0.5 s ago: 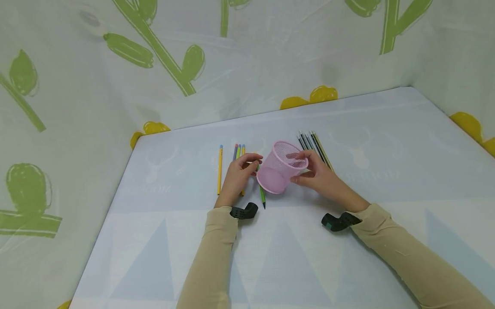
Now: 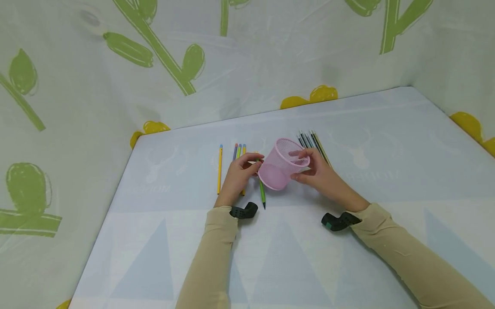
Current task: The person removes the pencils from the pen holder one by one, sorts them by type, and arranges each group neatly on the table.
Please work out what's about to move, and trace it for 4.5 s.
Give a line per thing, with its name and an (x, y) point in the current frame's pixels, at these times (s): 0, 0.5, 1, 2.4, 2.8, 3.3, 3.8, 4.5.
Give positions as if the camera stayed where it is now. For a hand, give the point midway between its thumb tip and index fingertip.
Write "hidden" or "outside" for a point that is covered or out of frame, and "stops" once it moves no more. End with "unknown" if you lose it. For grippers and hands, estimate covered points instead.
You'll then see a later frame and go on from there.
green pencil with black tip: (261, 184) (261, 184) (260, 180) (259, 178) (256, 178) (243, 171) (227, 169) (230, 165)
left hand: (260, 162) (260, 162) (260, 161) (254, 159) (251, 157) (236, 151) (216, 149) (223, 148)

